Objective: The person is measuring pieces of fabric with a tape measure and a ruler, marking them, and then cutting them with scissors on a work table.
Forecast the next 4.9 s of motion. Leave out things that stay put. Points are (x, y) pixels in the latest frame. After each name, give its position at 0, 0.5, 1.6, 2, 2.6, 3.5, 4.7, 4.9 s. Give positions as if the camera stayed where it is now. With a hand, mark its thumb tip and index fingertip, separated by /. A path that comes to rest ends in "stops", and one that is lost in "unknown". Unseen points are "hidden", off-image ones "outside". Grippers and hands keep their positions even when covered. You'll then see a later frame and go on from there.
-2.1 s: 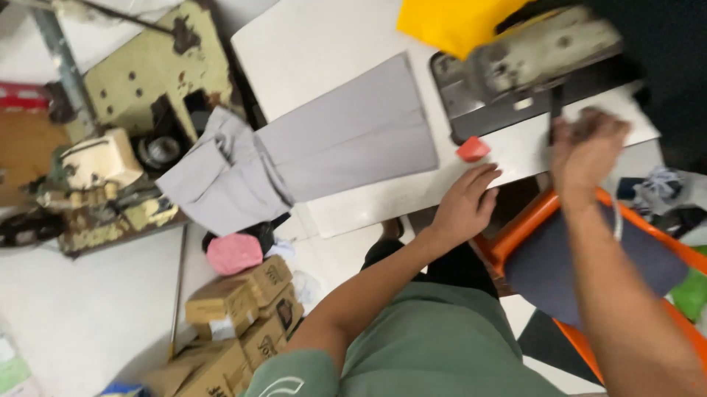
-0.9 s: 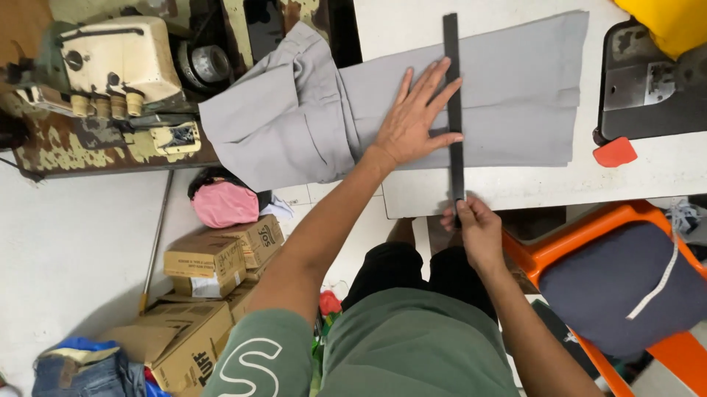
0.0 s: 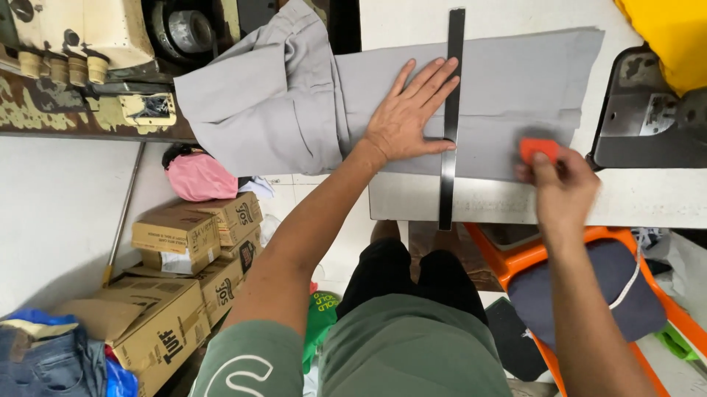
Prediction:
dark metal ruler: (452, 119) (452, 117) (669, 204) outside outside stops
red tailor's chalk: (538, 150) (477, 41) (662, 282) (701, 165) stops
metal scissors: hidden hidden hidden hidden outside (530, 239) (458, 199) (458, 203)
left hand: (456, 147)/(459, 76) (458, 144)/(458, 72) (507, 211)/(510, 177) (513, 199)/(513, 169) (498, 181)/(495, 151) (435, 153)/(438, 112) (443, 156)/(442, 103) (442, 155)/(441, 103)
right hand: (539, 151)/(536, 150) (477, 48)/(482, 53) (666, 288)/(670, 290) outside outside (505, 255)/(507, 273) (433, 228)/(446, 238) (433, 230)/(447, 246)

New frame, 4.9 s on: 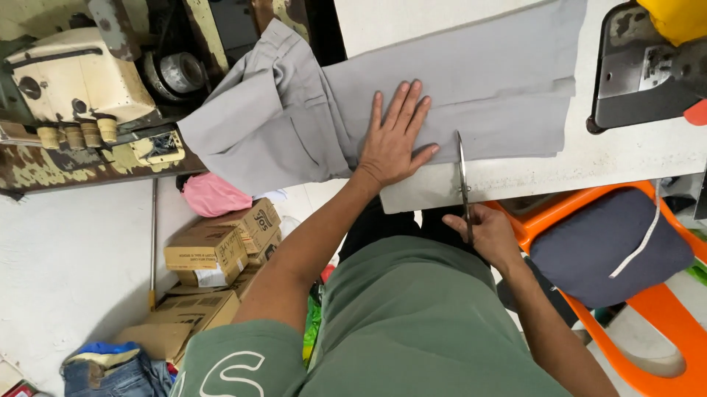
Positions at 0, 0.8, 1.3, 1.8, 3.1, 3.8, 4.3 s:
metal scissors: (464, 187) (462, 162) (462, 149) (463, 130) (460, 107) (457, 86) (562, 190)
left hand: (441, 146)/(431, 97) (425, 82)/(427, 43) (402, 68)/(413, 36) (438, 79)/(438, 37) (438, 82)/(439, 40) (439, 85)/(438, 41) (458, 105)/(463, 67)
right hand: (444, 218)/(460, 230) (442, 191)/(465, 212) (440, 179)/(467, 198) (439, 165)/(459, 179) (434, 137)/(459, 161) (430, 118)/(456, 141) (524, 214)/(544, 224)

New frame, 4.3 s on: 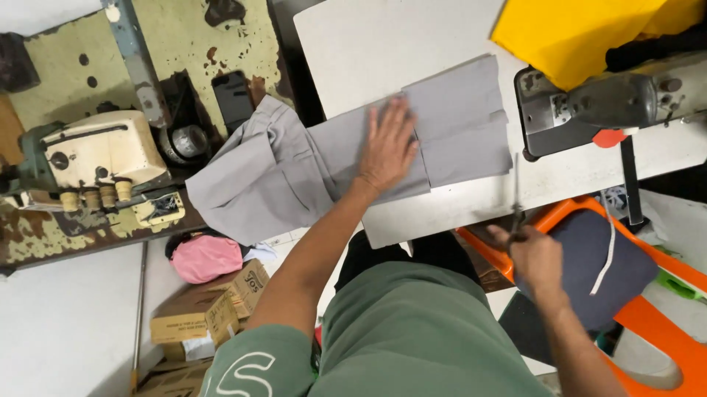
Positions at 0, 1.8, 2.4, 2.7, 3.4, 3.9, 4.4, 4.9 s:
grey trousers: (304, 168) (318, 166) (388, 194) (474, 167) (383, 129) (388, 103) stops
metal scissors: (517, 207) (529, 134) stops
yellow and white tape measure: (609, 251) (609, 251) (609, 251) (609, 251) (609, 251) (630, 233) (691, 280) (609, 364)
left hand: (418, 146)/(417, 117) (301, 159)/(289, 143) (279, 167)/(289, 146) (306, 10)/outside (352, 4)/outside (424, 195)/(435, 182) (559, 312)/(598, 315) (582, 279)/(596, 287)

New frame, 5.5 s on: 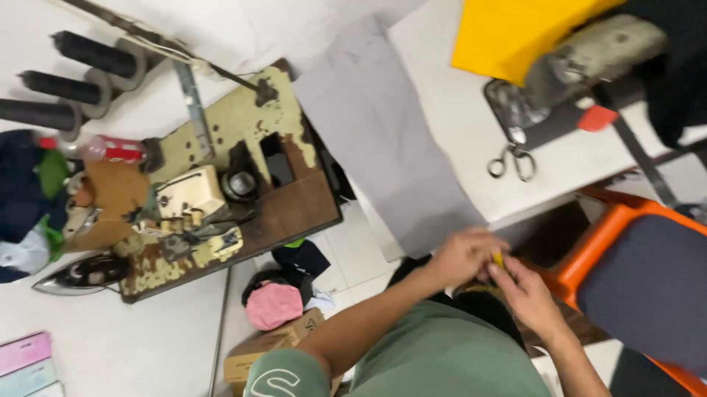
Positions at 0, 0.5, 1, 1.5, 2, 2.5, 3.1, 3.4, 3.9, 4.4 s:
grey trousers: (387, 143) (387, 143) (387, 143) (387, 143) (377, 132) (369, 116) (391, 136) (397, 139) stops
yellow and white tape measure: (497, 259) (353, 113) (342, 100) (350, 87) (349, 69) (342, 67) (357, 85) (390, 119) (401, 144) (523, 386)
left hand: (491, 242)/(501, 241) (334, 60)/(338, 56) (330, 57)/(332, 55) (316, 32)/(316, 31) (318, 40)/(316, 30) (402, 147)/(413, 127) (387, 126)/(387, 125) (381, 111)/(380, 112) (384, 120)/(384, 108) (421, 220)/(423, 195)
right hand: (495, 270)/(486, 263) (414, 209)/(409, 218) (412, 199)/(410, 215) (425, 206)/(425, 224) (428, 211)/(431, 230) (414, 186)/(419, 198) (396, 148)/(397, 154) (451, 245)/(449, 248) (462, 262)/(461, 264) (610, 376)/(609, 375)

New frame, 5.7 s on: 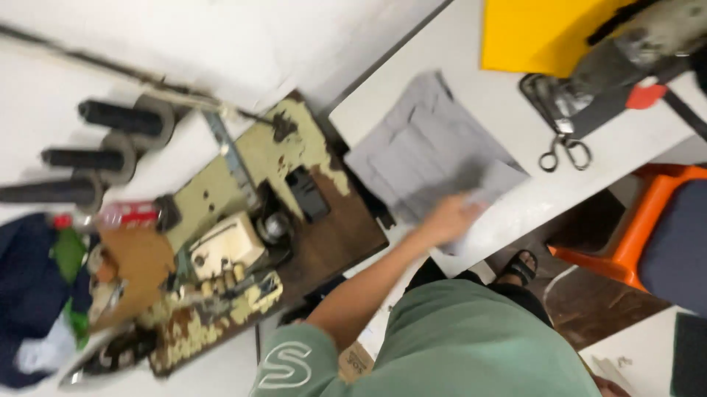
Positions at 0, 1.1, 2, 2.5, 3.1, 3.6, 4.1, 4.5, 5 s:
grey trousers: (433, 160) outside hidden hidden hidden hidden hidden hidden hidden
metal scissors: (561, 130) (561, 130) (561, 130) (561, 130) (561, 130) (571, 134) (576, 110) (586, 134) (586, 134)
yellow and white tape measure: hidden outside outside (515, 136) (484, 243) stops
yellow T-shirt: (536, 33) (536, 33) (536, 33) (536, 33) (536, 33) (516, 20) (464, 127) (469, 142) (452, 142)
left hand: (480, 205)/(476, 196) outside (622, 394)/(595, 383) (451, 20)/outside outside (477, 102)/(466, 82) (524, 208)/(493, 199) (473, 108)/(468, 84) (441, 85)/(427, 59)
right hand: (582, 362)/(601, 366) outside unknown

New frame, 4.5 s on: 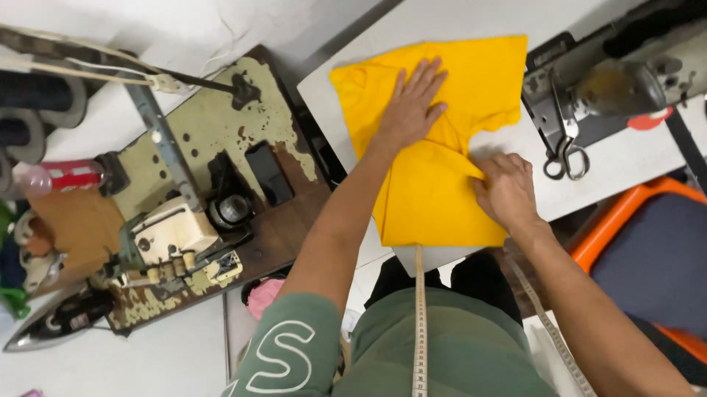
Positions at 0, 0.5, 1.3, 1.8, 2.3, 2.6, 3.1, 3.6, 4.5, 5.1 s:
yellow T-shirt: (436, 143) (419, 139) (419, 154) (433, 190) (457, 208) (459, 209) (457, 208) (445, 196) (441, 164) (413, 148)
left hand: (445, 105)/(444, 74) (414, 71)/(401, 35) (430, 163)/(420, 132) (438, 276)/(432, 278) (441, 280)/(444, 276) (445, 283)/(448, 276) (439, 277)/(442, 273) (436, 271)/(440, 277) (318, 66)/(319, 61) (317, 55)/(304, 58)
right hand: (478, 186)/(478, 167) (507, 296)/(512, 283) (546, 230)/(565, 214) (531, 229)/(532, 233) (538, 236)/(542, 240) (539, 237)/(543, 243) (524, 260)/(526, 257) (455, 284)/(454, 281) (455, 274)/(453, 278) (446, 281)/(443, 278)

